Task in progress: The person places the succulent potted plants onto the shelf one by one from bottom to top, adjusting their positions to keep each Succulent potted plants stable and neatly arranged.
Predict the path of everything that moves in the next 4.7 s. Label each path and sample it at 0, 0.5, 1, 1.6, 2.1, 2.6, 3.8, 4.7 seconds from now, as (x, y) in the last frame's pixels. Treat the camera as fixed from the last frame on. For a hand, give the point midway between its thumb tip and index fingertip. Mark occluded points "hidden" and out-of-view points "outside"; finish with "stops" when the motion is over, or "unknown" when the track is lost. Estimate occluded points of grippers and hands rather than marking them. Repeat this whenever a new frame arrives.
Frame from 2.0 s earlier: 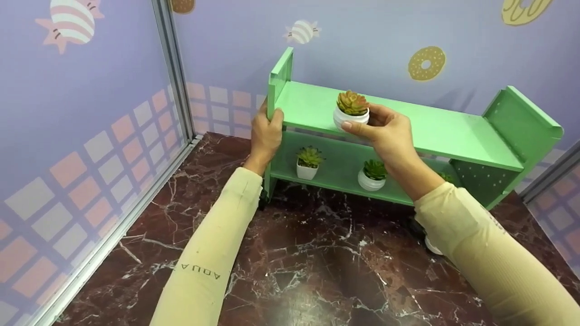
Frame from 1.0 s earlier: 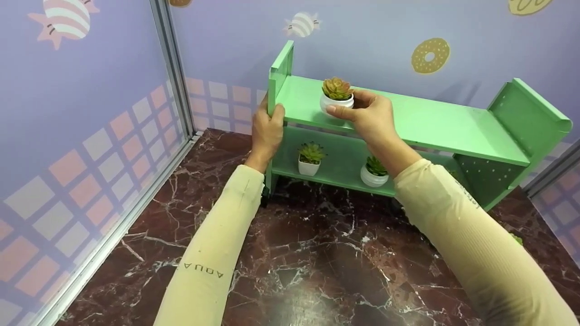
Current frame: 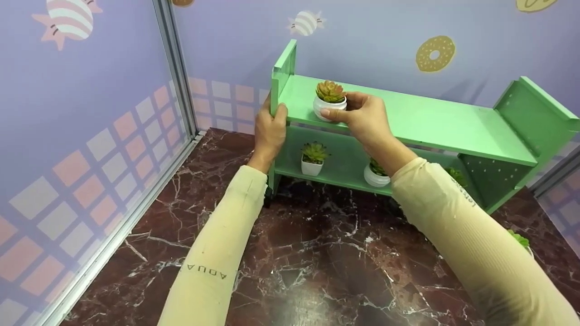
right hand: (324, 100) (323, 100) (323, 100) (337, 91) (352, 91) (366, 98) (409, 143) (448, 180)

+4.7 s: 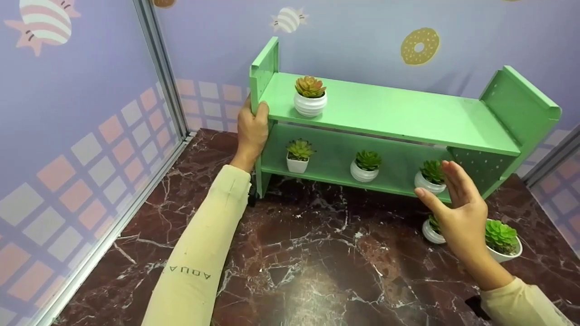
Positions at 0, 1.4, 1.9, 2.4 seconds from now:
right hand: (431, 173) (482, 207) (503, 218) (514, 227)

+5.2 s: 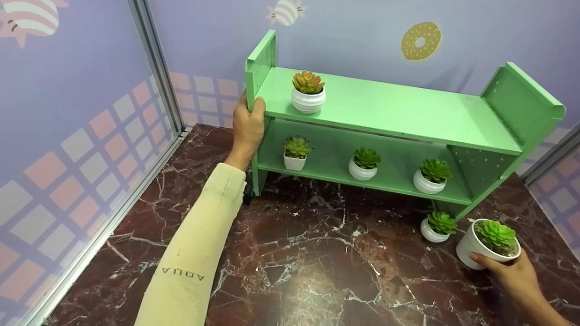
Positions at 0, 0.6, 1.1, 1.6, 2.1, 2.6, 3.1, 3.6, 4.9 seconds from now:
bright green succulent in large white pot: (488, 244) (492, 245) (495, 243) (492, 239) (488, 236) (480, 233) (471, 226) (458, 220) (450, 199)
right hand: (478, 239) (481, 240) (486, 239) (484, 238) (480, 234) (472, 231) (463, 224) (452, 217) (444, 196)

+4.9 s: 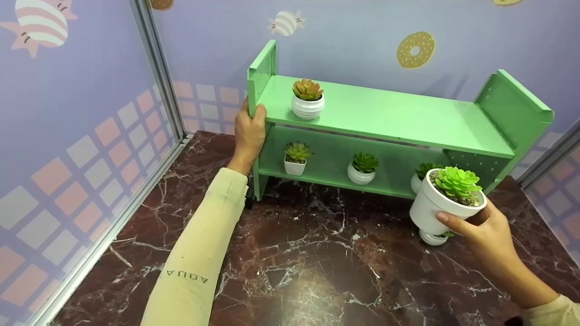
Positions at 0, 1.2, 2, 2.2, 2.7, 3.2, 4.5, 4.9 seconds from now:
bright green succulent in large white pot: (447, 201) (430, 190) (422, 178) (421, 177) (419, 167) (416, 155) (414, 110) (408, 105)
right hand: (440, 198) (423, 188) (417, 177) (415, 175) (413, 164) (409, 151) (405, 108) (400, 102)

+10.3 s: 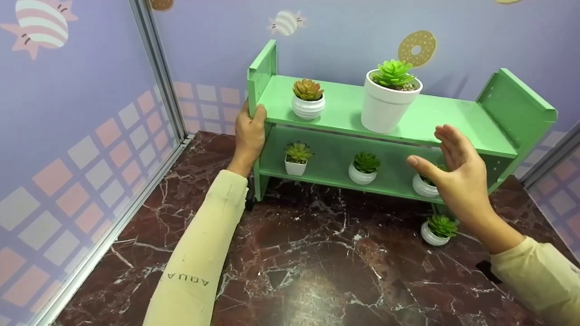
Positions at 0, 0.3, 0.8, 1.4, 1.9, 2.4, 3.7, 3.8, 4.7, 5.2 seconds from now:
right hand: (425, 139) (429, 147) (434, 160) (452, 179) (461, 199) (453, 213) (438, 227) (437, 227) (434, 228) (433, 230)

